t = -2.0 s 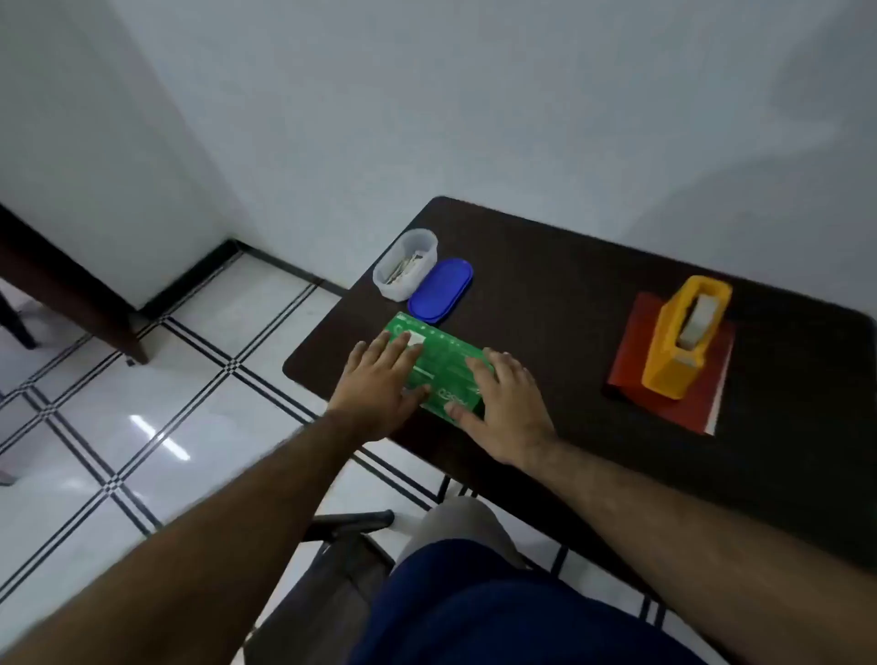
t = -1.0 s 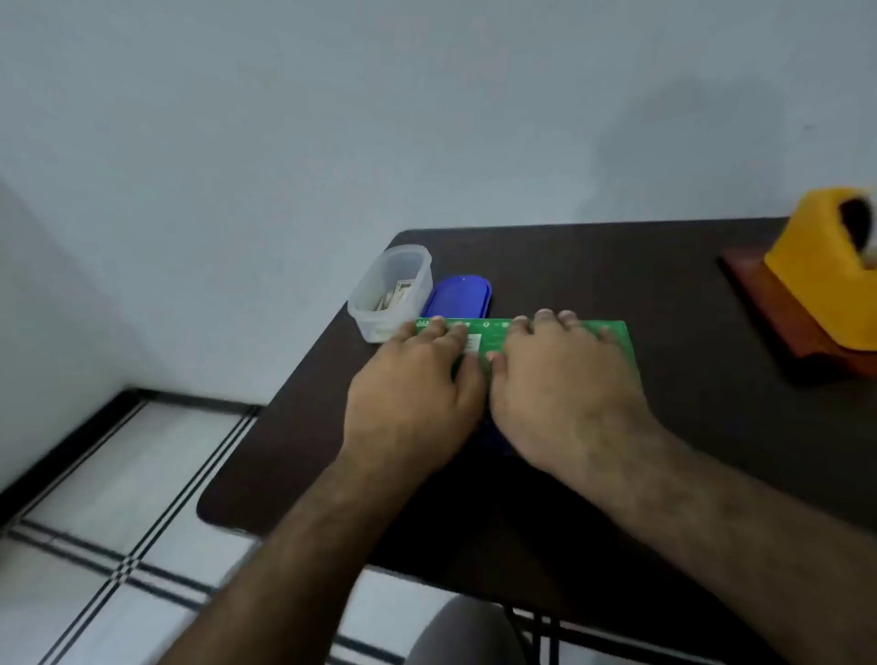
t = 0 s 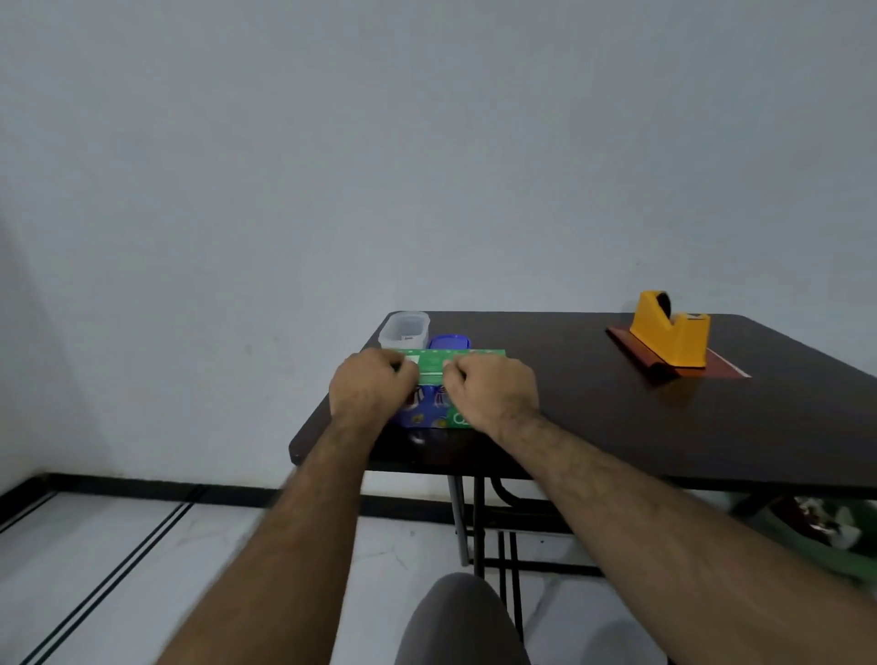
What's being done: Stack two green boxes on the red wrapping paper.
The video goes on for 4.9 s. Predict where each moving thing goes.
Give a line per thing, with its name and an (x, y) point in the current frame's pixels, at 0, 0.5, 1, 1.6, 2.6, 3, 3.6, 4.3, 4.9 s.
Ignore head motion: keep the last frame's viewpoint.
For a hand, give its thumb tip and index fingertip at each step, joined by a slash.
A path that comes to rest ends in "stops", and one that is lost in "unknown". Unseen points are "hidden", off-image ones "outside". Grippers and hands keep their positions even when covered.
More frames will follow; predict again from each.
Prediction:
green Paseo tissue box: (432, 384) (409, 385) stops
red and silver wrapping paper: (671, 367) (671, 367) (671, 367) (650, 360) (618, 354) (611, 346) (604, 324) (625, 336) (652, 353)
yellow tape dispenser: (670, 332) (670, 332) (660, 327) (662, 326) (676, 326) (681, 317) stops
left hand: (407, 363)/(405, 372) (529, 342)/(520, 344) (636, 344)/(624, 355) (637, 349)/(635, 356) (587, 333)/(584, 341) (584, 302)/(585, 312) (591, 255)/(556, 286) (548, 249)/(556, 253) (559, 268)/(536, 223)
right hand: (449, 357)/(465, 378) (557, 308)/(571, 339) (659, 328)/(702, 307) (666, 323)/(693, 325) (669, 332)/(704, 332) (641, 284)/(639, 288) (647, 286)/(623, 270) (687, 257)/(661, 251) (639, 285)/(643, 279)

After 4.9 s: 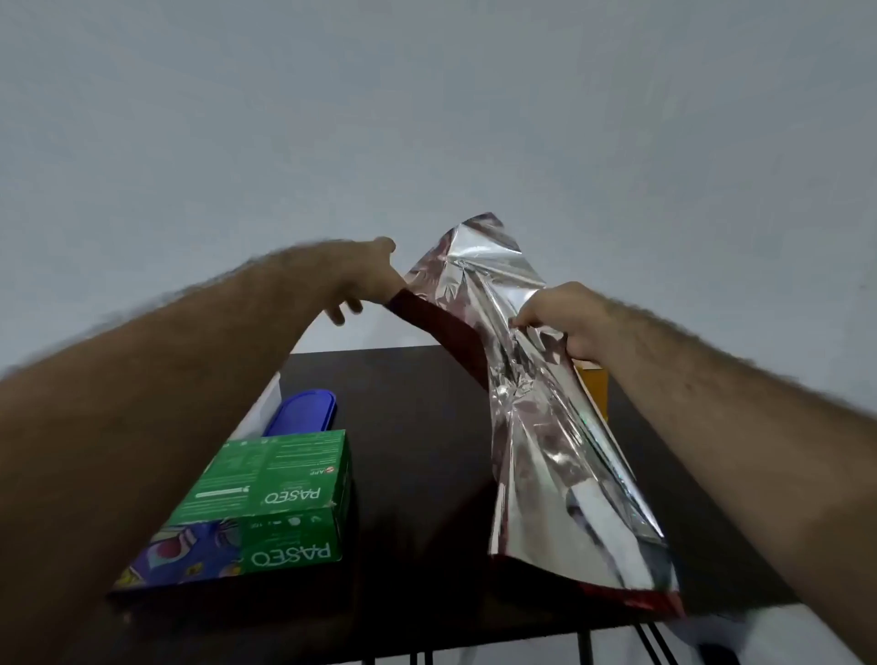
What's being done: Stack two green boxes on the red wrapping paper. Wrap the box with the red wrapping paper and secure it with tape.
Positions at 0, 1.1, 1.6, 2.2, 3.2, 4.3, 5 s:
green Paseo tissue box: (249, 505) (249, 505) (249, 505) (218, 551) (403, 417) (423, 438) (423, 438)
red and silver wrapping paper: (541, 411) (513, 479) (519, 450) (511, 465) (484, 493) (454, 530) (444, 526)
left hand: (420, 315)/(396, 254) (404, 352)/(424, 331) (389, 417)/(402, 405) (297, 567)/(347, 437) (468, 410)/(443, 329) (395, 486)/(371, 493) (361, 536)/(351, 522)
right hand: (520, 331)/(524, 323) (429, 459)/(429, 432) (409, 449)/(426, 434) (393, 486)/(403, 444) (505, 469)/(524, 408) (483, 515)/(528, 487) (477, 523)/(508, 514)

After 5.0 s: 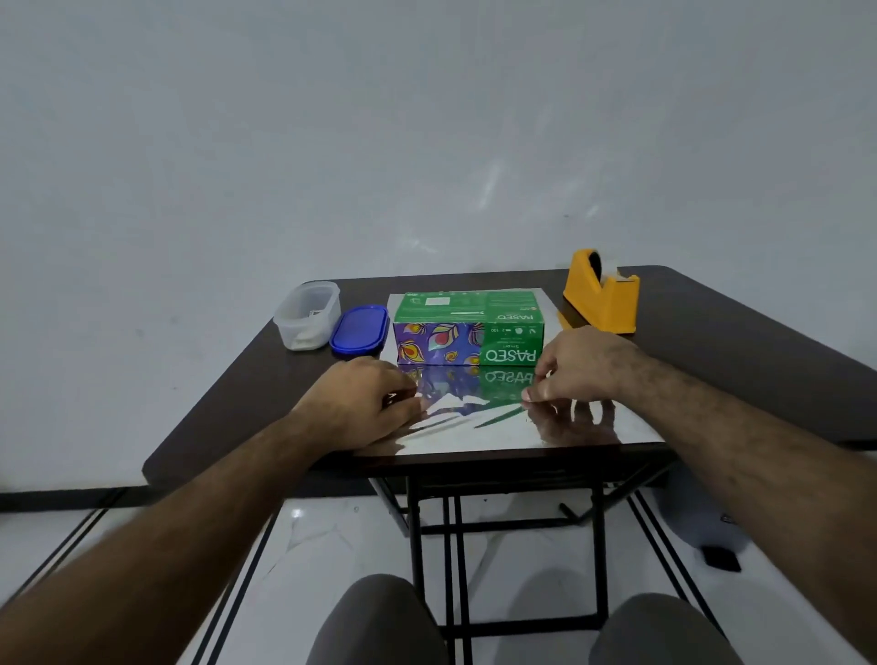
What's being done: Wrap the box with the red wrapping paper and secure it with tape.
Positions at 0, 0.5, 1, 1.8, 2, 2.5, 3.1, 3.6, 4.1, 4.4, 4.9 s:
green Paseo tissue box: (469, 326) (475, 326) (477, 328) (492, 322) (490, 321) (487, 321) (487, 323) (493, 336) stops
red and silver wrapping paper: (493, 395) (493, 389) (493, 389) (493, 389) (493, 389) (493, 389) (493, 389) (493, 389) (493, 389) (492, 383) (488, 365)
left hand: (427, 397)/(414, 395) (427, 308)/(405, 308) (443, 327)/(411, 305) (435, 335)/(415, 307) (431, 338)/(415, 312) (398, 303)/(391, 294) (408, 362)/(406, 363) (396, 280)/(401, 281) (420, 292)/(418, 293) (421, 297)/(418, 293) (397, 281)/(403, 267)
right hand: (520, 396)/(546, 393) (533, 273)/(547, 290) (507, 351)/(530, 277) (537, 340)/(551, 287) (537, 345)/(550, 290) (540, 316)/(552, 281) (532, 343)/(535, 303) (547, 257)/(542, 257) (543, 279)/(524, 275) (534, 292)/(524, 287) (539, 285)/(538, 272)

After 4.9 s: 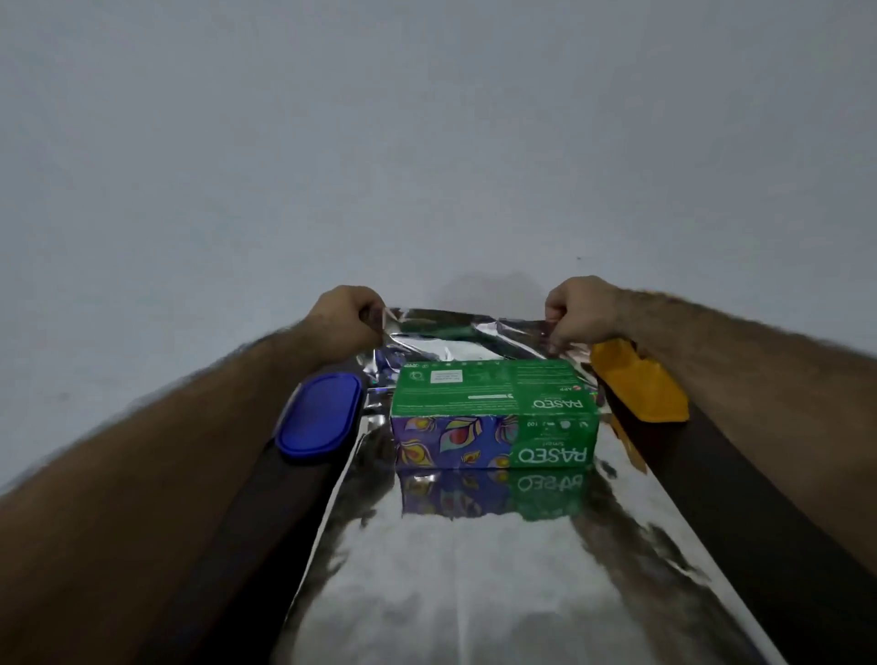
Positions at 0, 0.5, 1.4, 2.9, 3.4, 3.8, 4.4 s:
red and silver wrapping paper: (500, 494) (513, 534) (521, 560) (527, 569) (533, 552) (535, 546) (537, 543)
left hand: (371, 348)/(380, 330) (365, 391)/(381, 381) (479, 429)/(477, 403) (485, 420)/(493, 410) (486, 419)/(493, 407) stops
right hand: (558, 352)/(556, 335) (623, 383)/(606, 374) (534, 434)/(526, 395) (538, 428)/(568, 414) (681, 336)/(716, 347) (683, 353)/(699, 342) (672, 340)/(674, 340)

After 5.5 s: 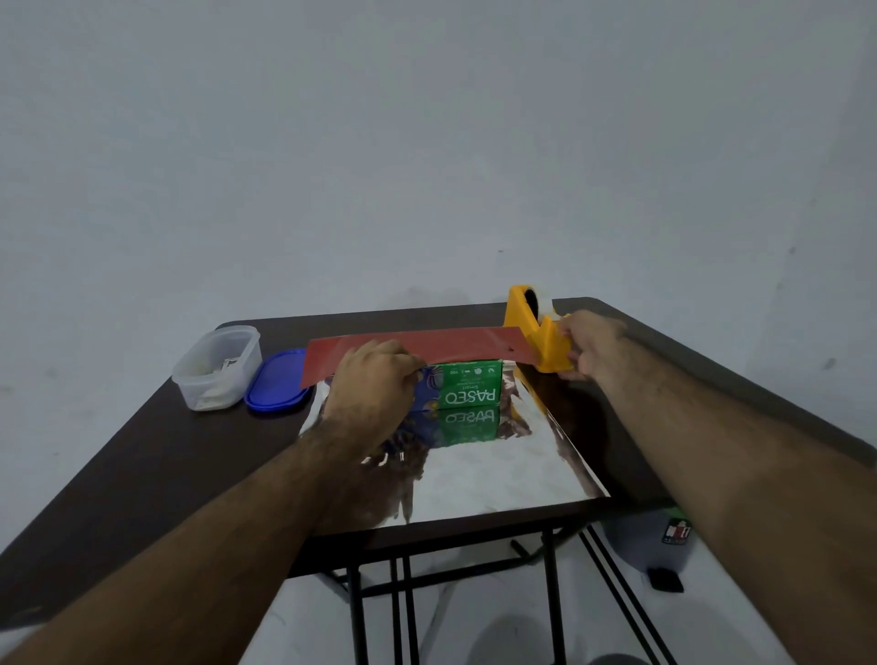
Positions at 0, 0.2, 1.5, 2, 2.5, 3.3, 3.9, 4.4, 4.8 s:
red and silver wrapping paper: (441, 433) (443, 433) (415, 441) stops
piece of clear tape: (558, 319) (563, 328) (430, 354) (418, 356) (413, 364) (415, 364) hidden hidden hidden
left hand: (411, 366)/(421, 353) (410, 368)/(419, 355) (400, 371)/(407, 334) (395, 373)/(392, 344) (398, 373)/(392, 345) (402, 371)/(389, 345) (399, 380)/(388, 348) (393, 379)/(386, 349) (407, 366)/(417, 354)
right hand: (552, 330)/(571, 329) (550, 335)/(570, 340) (429, 359)/(427, 365) (420, 359)/(425, 365) (417, 369)/(418, 370) (409, 356)/(443, 408) (429, 377)/(442, 379) (416, 371)/(425, 355) (415, 360)/(431, 361)

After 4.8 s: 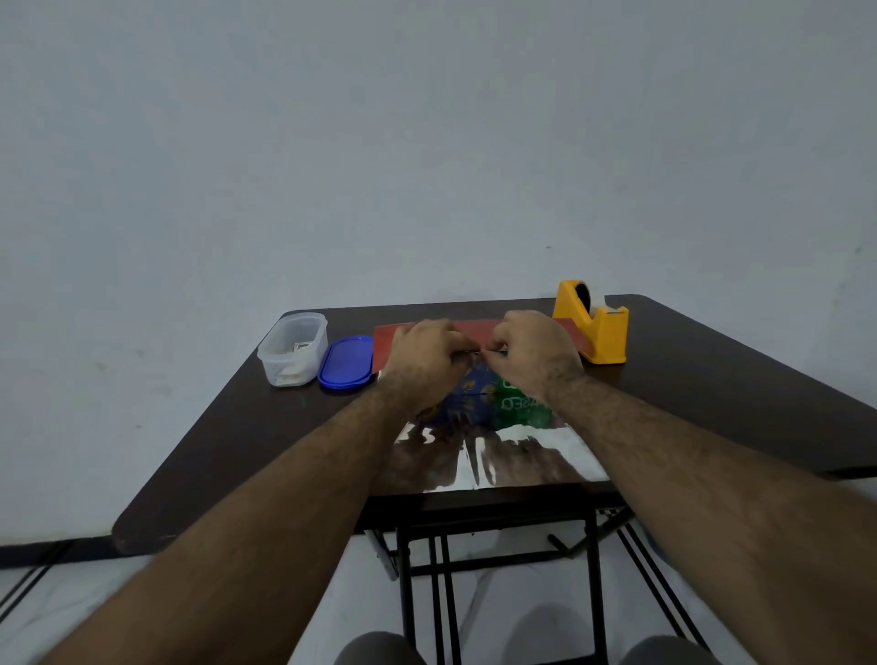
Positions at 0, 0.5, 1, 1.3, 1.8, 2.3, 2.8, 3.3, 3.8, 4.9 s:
red and silver wrapping paper: (477, 418) (483, 419) (547, 415) (547, 415) (547, 415) (547, 415) (547, 415) (547, 415) (547, 415) (506, 417)
yellow tape dispenser: (592, 324) (592, 324) (592, 324) (606, 319) (612, 325) (614, 321) (621, 317) (635, 302) stops
piece of clear tape: hidden hidden hidden hidden hidden (619, 314) (620, 312) (586, 286) (533, 325) (533, 315)
left hand: (471, 350)/(479, 339) (476, 356)/(470, 334) (543, 345)/(542, 322) (604, 320)/(589, 311) (605, 314)/(590, 311) (603, 314)/(587, 313) (597, 305)/(587, 309) (576, 282)/(561, 294) (521, 316)/(518, 317) (514, 323)/(509, 326)
right hand: (479, 344)/(493, 346) (491, 358)/(500, 345) (613, 295)/(619, 302) (615, 302)/(636, 305) (615, 301)/(625, 301) (615, 323)/(629, 324) (618, 315)/(634, 318) (594, 290)/(602, 295) (542, 345)/(548, 349) (561, 352)/(549, 339)

